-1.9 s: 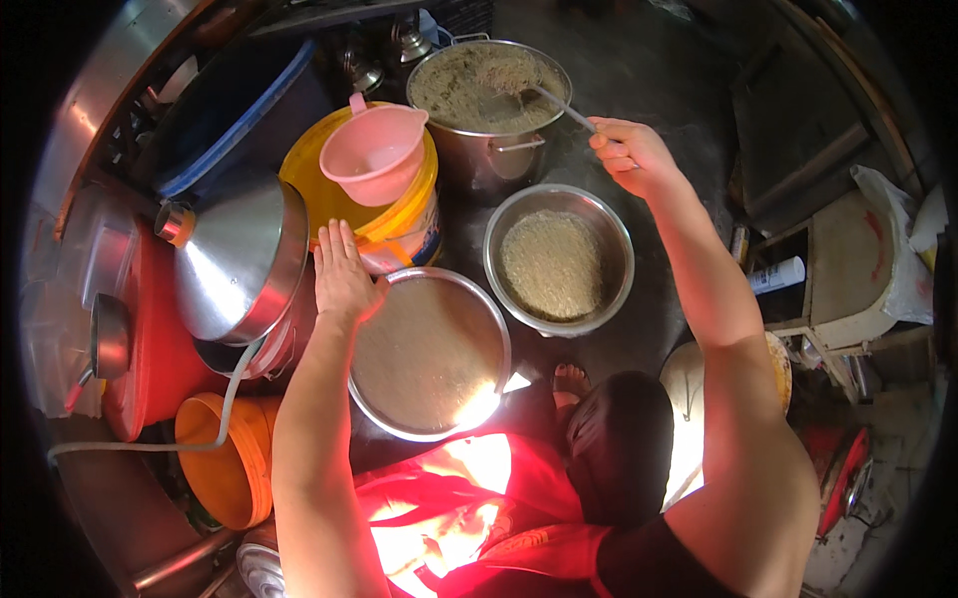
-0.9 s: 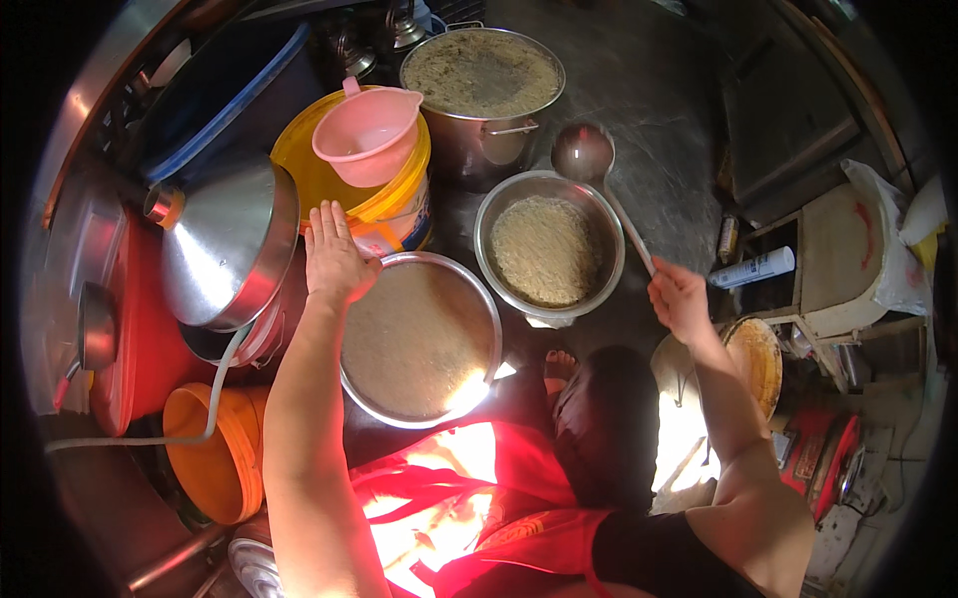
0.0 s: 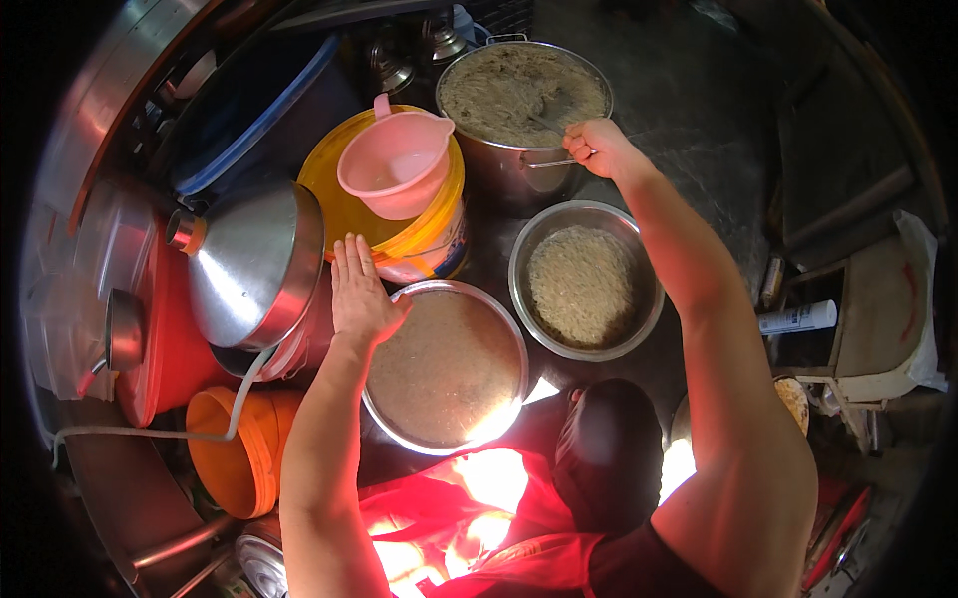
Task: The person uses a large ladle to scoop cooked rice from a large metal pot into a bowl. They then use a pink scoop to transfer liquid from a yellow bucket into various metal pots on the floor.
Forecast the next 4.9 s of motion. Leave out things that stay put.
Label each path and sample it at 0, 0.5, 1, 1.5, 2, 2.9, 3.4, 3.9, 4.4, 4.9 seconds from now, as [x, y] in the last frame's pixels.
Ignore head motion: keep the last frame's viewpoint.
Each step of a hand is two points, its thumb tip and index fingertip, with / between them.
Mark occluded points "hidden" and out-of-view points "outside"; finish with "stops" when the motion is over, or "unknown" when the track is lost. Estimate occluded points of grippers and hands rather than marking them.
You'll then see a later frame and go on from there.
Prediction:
long-handled metal ladle: [554, 126] [550, 108] [596, 122] [623, 287] [649, 182] [552, 119] [540, 108] [568, 92] [630, 257] [643, 279]
right hand: [568, 140]/[568, 135] [582, 135]/[590, 133] [663, 183]/[652, 182] [654, 342]/[648, 328] [702, 279]/[695, 263] [567, 147]/[564, 148] [571, 128]/[576, 126] [622, 134]/[613, 130] [675, 319]/[665, 307] [671, 351]/[666, 336]

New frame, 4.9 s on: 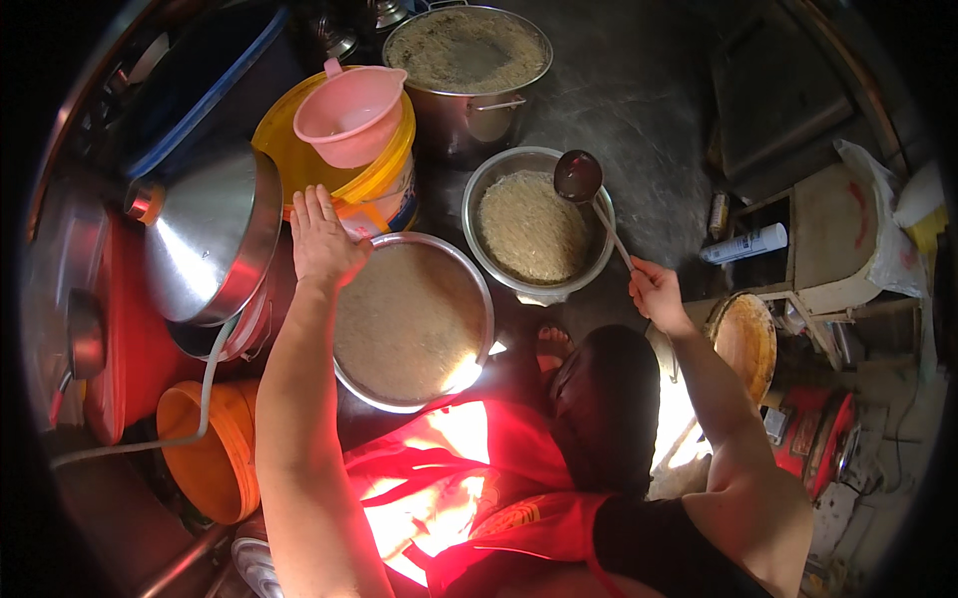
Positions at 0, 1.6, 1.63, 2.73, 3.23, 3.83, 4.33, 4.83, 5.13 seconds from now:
long-handled metal ladle: [597, 206] [485, 59] [485, 59] [587, 213] [561, 244] [552, 205] [559, 215] stops
pink plastic scoop: [350, 115] [350, 115] [350, 115] [350, 115] [350, 115] [350, 118] [334, 98] [346, 68] [348, 88]
left hand: [358, 237]/[317, 184] [366, 240]/[318, 188] [366, 240]/[318, 187] [359, 238]/[317, 185] [364, 234]/[318, 185] [333, 152]/[340, 166] [288, 128]/[280, 116] [280, 82]/[281, 56] [371, 501]/[360, 425]
right hand: [634, 272]/[626, 259] [517, 80]/[518, 77] [520, 80]/[519, 76] [632, 264]/[621, 251] [595, 276]/[593, 271] [520, 232]/[505, 225] [640, 173]/[625, 167] [452, 96]/[456, 93] [410, 111]/[418, 109]

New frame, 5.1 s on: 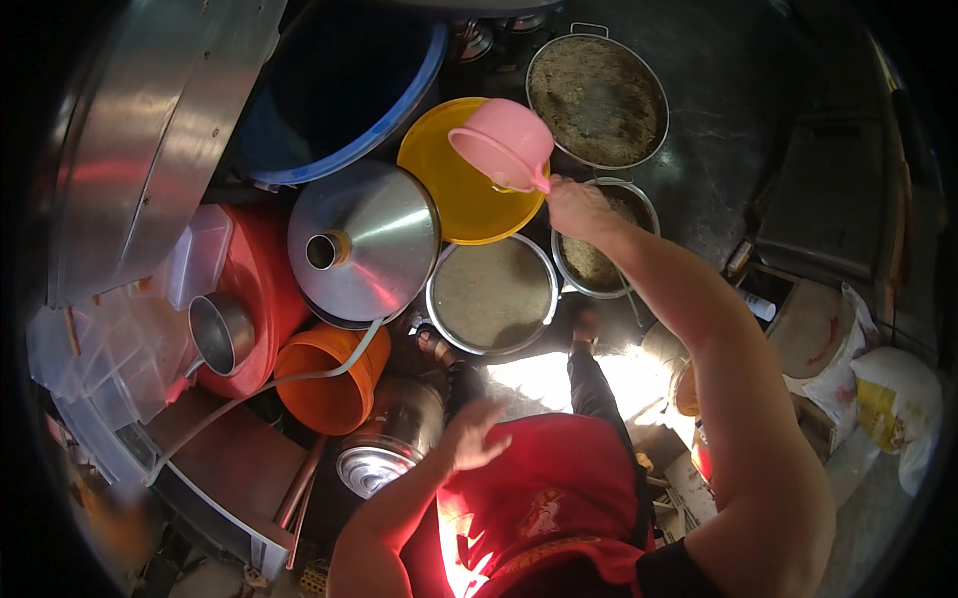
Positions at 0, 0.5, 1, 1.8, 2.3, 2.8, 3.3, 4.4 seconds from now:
pink plastic scoop: [503, 145] [475, 163] [473, 167] [569, 226] [636, 272] [647, 281] [668, 278] [546, 166]
left hand: [506, 436]/[504, 399] [494, 468]/[493, 443] [483, 458]/[488, 446] [492, 465]/[492, 443] [483, 457]/[486, 448] [473, 464]/[480, 459] [473, 464]/[483, 454] [487, 460]/[486, 452]
right hand: [557, 201]/[559, 191] [498, 213]/[500, 210] [491, 219]/[497, 223] [580, 299]/[582, 294] [629, 320]/[632, 327] [637, 321]/[637, 328] [653, 318]/[659, 323] [583, 252]/[579, 232]

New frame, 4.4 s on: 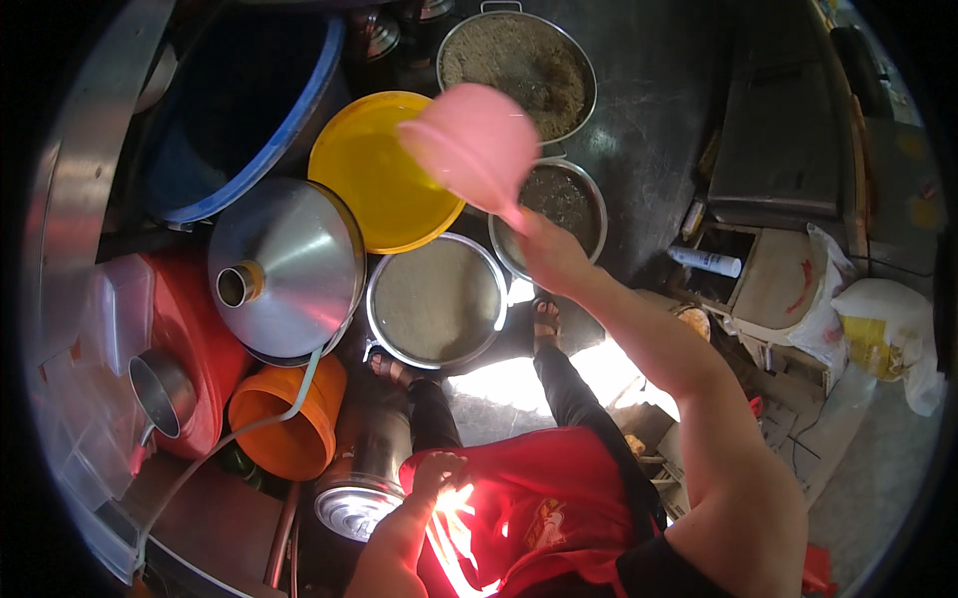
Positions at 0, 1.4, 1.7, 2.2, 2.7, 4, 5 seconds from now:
pink plastic scoop: [472, 147] [400, 143] [414, 135] [544, 88] [604, 91] [408, 139] [386, 152]
left hand: [463, 479]/[460, 470] [472, 475]/[465, 459] [473, 470]/[465, 454] [479, 465]/[471, 449] [478, 465]/[470, 449] [479, 464]/[469, 452] [467, 476]/[463, 458]
right hand: [526, 237]/[519, 215] [417, 203]/[424, 203] [439, 208]/[446, 209] [561, 153]/[564, 161] [612, 139]/[614, 146] [451, 185]/[450, 177] [401, 200]/[410, 198]

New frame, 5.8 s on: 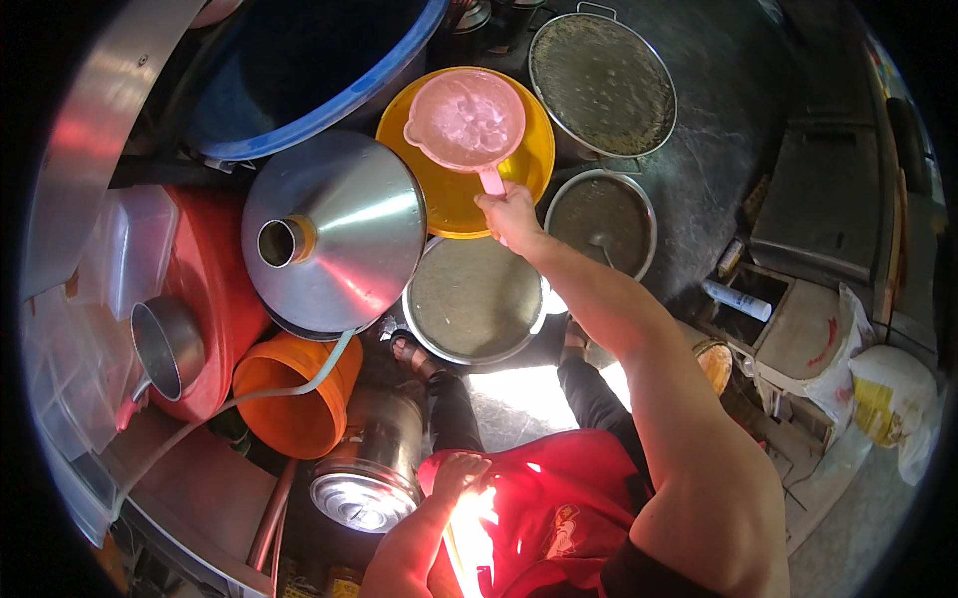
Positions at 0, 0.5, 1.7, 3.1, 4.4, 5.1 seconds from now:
pink plastic scoop: [467, 121] [578, 95] [686, 113] [487, 122] [465, 135] [612, 110]
right hand: [480, 198]/[484, 197] [586, 178]/[592, 184] [683, 160]/[687, 165] [547, 195]/[538, 169] [476, 195]/[480, 200] [620, 184]/[621, 193]

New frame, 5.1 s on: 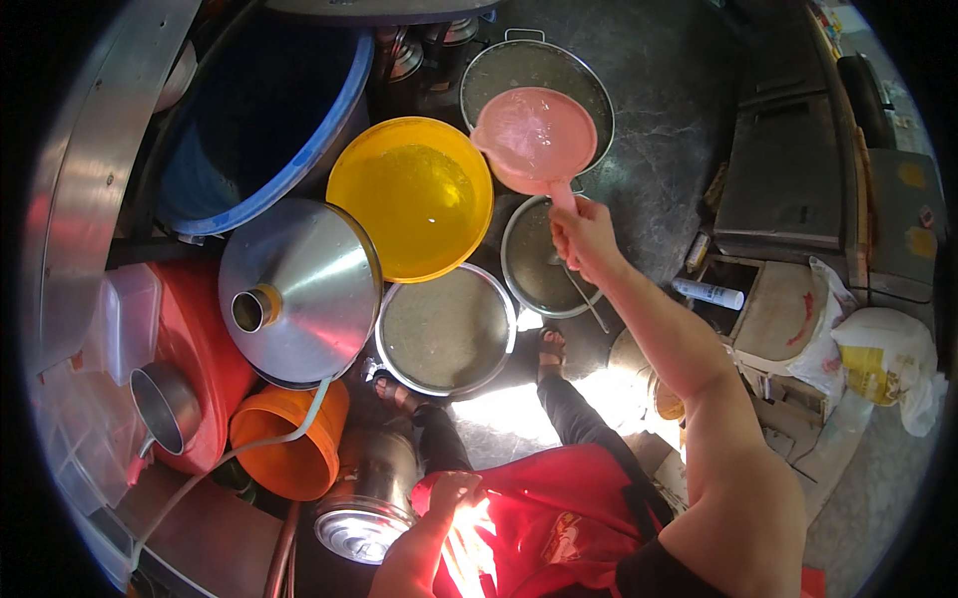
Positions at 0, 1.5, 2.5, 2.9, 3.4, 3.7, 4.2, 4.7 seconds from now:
pink plastic scoop: [536, 141] [604, 130] [618, 119] [622, 112] [624, 100] [617, 94] [517, 115] [425, 216]
right hand: [553, 210]/[556, 219] [608, 170]/[611, 181] [621, 170]/[628, 166] [626, 169]/[633, 157] [624, 169]/[634, 159] [626, 169]/[632, 158] [548, 211]/[550, 188] [464, 294]/[465, 274]

